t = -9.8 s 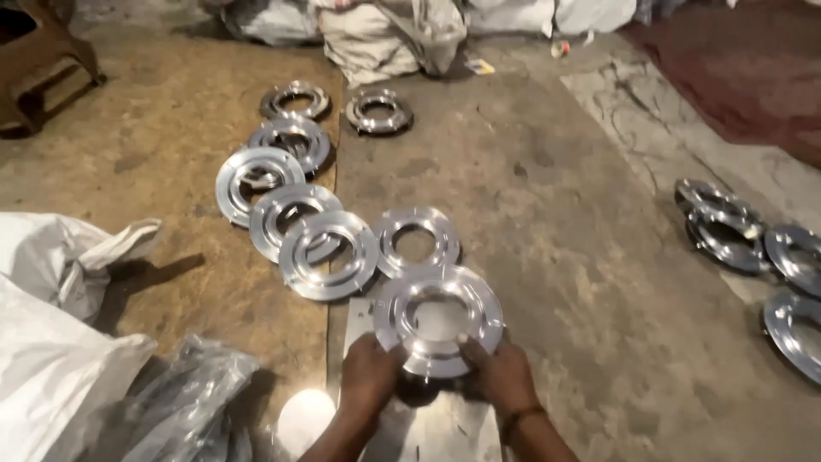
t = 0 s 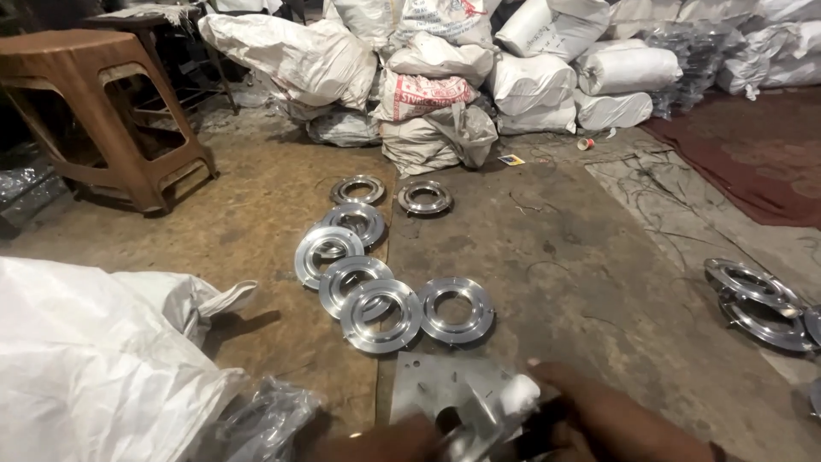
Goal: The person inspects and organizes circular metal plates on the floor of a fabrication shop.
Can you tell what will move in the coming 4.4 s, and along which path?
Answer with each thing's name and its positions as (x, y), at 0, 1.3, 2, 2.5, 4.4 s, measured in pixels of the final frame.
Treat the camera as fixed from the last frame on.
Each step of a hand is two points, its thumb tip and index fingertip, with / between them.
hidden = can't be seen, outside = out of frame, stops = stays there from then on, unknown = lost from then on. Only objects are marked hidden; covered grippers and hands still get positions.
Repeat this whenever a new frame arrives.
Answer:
shiny steel ring plate: (494, 418) (302, 329) (323, 315) stops
shiny steel ring plate: hidden hidden (434, 404) (451, 410) (484, 385)
clear plastic bag: hidden hidden (441, 401) (457, 401) (368, 437)
right hand: (533, 370)/(520, 415) outside (547, 393)/(540, 411) (523, 399)/(525, 419) (560, 373)/(546, 369)

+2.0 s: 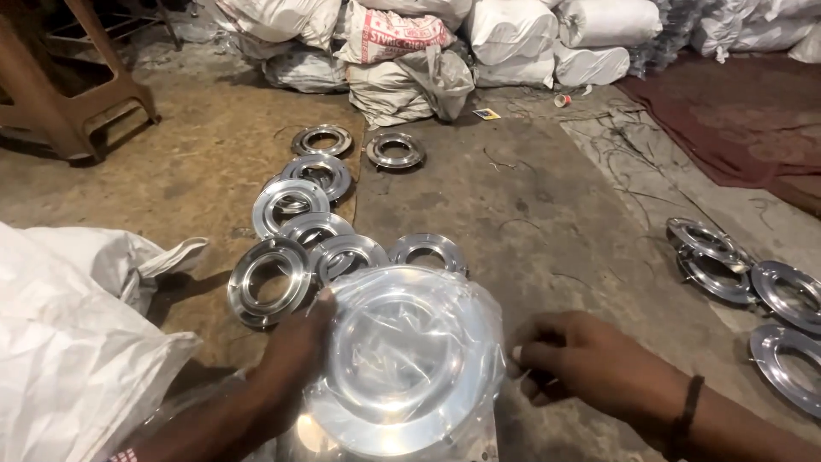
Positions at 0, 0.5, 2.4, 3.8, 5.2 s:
shiny steel ring plate: (400, 359) (418, 365) (454, 338) (452, 300) (464, 307)
clear plastic bag: (408, 355) (424, 355) (330, 394) hidden hidden
left hand: (325, 296)/(354, 328) (334, 297)/(368, 323) (334, 359)/(359, 389) (401, 304)/(392, 276) (435, 283)/(403, 251)
right hand: (517, 345)/(509, 363) (493, 351)/(494, 371) (533, 324)/(517, 320) (504, 284)/(494, 262) (509, 262)/(508, 272)

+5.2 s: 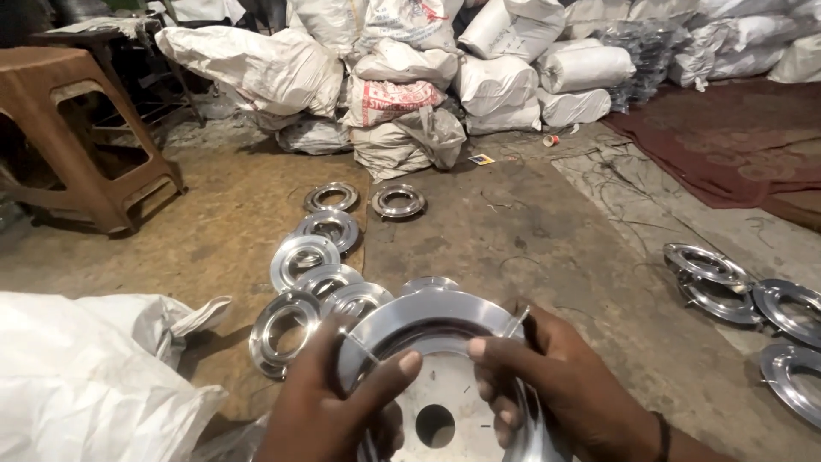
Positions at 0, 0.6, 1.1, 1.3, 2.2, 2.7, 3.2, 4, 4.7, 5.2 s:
shiny steel ring plate: (439, 379) (434, 387) (433, 391) (432, 391) (388, 361) (421, 396) (421, 376) (417, 382) (266, 362) (271, 362)
left hand: (410, 360)/(386, 327) (405, 368)/(385, 333) (403, 372)/(384, 339) (397, 369)/(378, 340) (336, 320)/(329, 321) (382, 327)/(398, 333) (381, 331)/(393, 326) (394, 325)/(394, 323) (312, 346)/(295, 344) (281, 368)/(274, 359)
right hand: (472, 337)/(479, 342) (479, 355)/(481, 351) (484, 367)/(483, 350) (478, 359)/(481, 347) (486, 308)/(453, 319) (493, 340)/(480, 326) (481, 322)/(478, 338) (476, 323)/(476, 338) (499, 366)/(515, 340) (504, 374)/(517, 359)

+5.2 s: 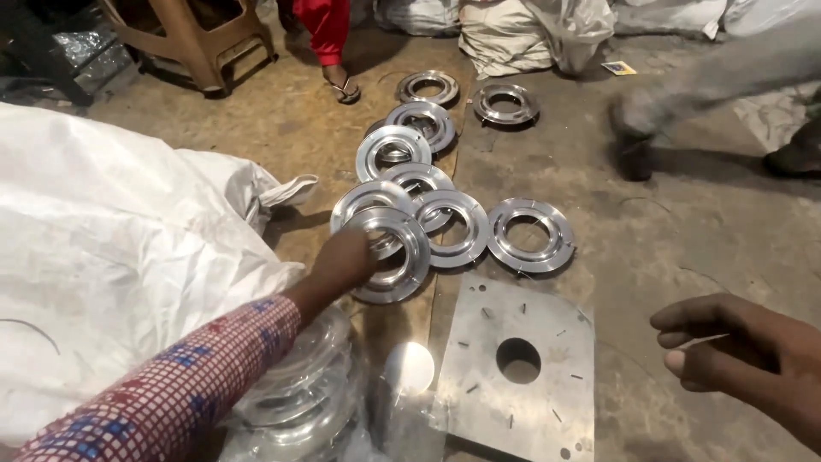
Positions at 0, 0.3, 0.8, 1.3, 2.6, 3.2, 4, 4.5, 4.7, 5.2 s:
shiny steel ring plate: (384, 255) (412, 262) stops
shiny steel ring plate: hidden hidden (493, 343) (581, 385) (711, 256) (612, 309) (621, 331) (629, 336) (624, 338) (637, 339)
clear plastic bag: hidden hidden (487, 328) (578, 356) (428, 337) hidden hidden hidden hidden hidden
left hand: (371, 262)/(364, 251) (342, 350)/(337, 340) (496, 240)/(462, 244) (543, 237)/(529, 270) (376, 301)/(370, 302) (578, 244)/(552, 225) (561, 279)/(532, 245) (559, 289)/(529, 245) (559, 289)/(529, 244) (573, 281)/(529, 241)
right hand: (665, 339)/(677, 324) (665, 344)/(673, 332) (652, 328)/(641, 317) (701, 286)/(682, 299) outside/(782, 256) (712, 265)/(668, 281) (695, 286)/(686, 307) (732, 299)/(694, 233) (717, 308)/(707, 276) (718, 285)/(697, 245)

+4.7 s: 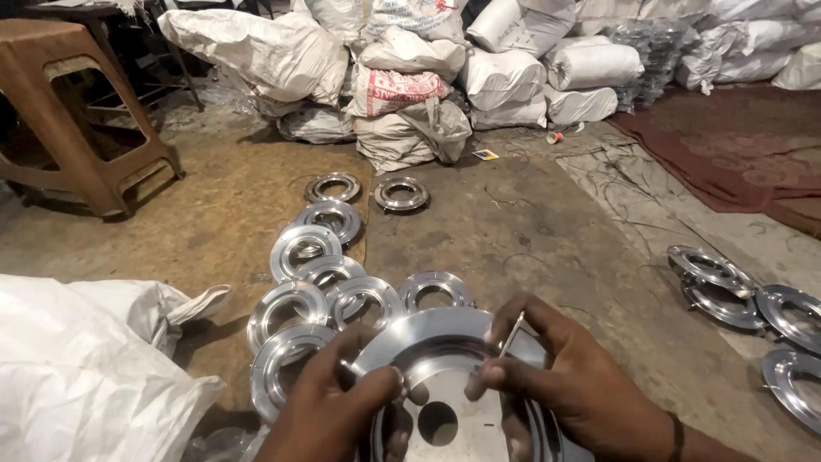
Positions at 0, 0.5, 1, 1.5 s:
shiny steel ring plate: (449, 400) (463, 398) (468, 404) (392, 397)
left hand: (397, 372)/(384, 336) (409, 363)/(386, 332) (407, 367)/(388, 344) (373, 360)/(357, 342)
right hand: (488, 364)/(491, 339) (488, 347)/(492, 314) (490, 348)/(486, 335) (531, 338)/(538, 315)

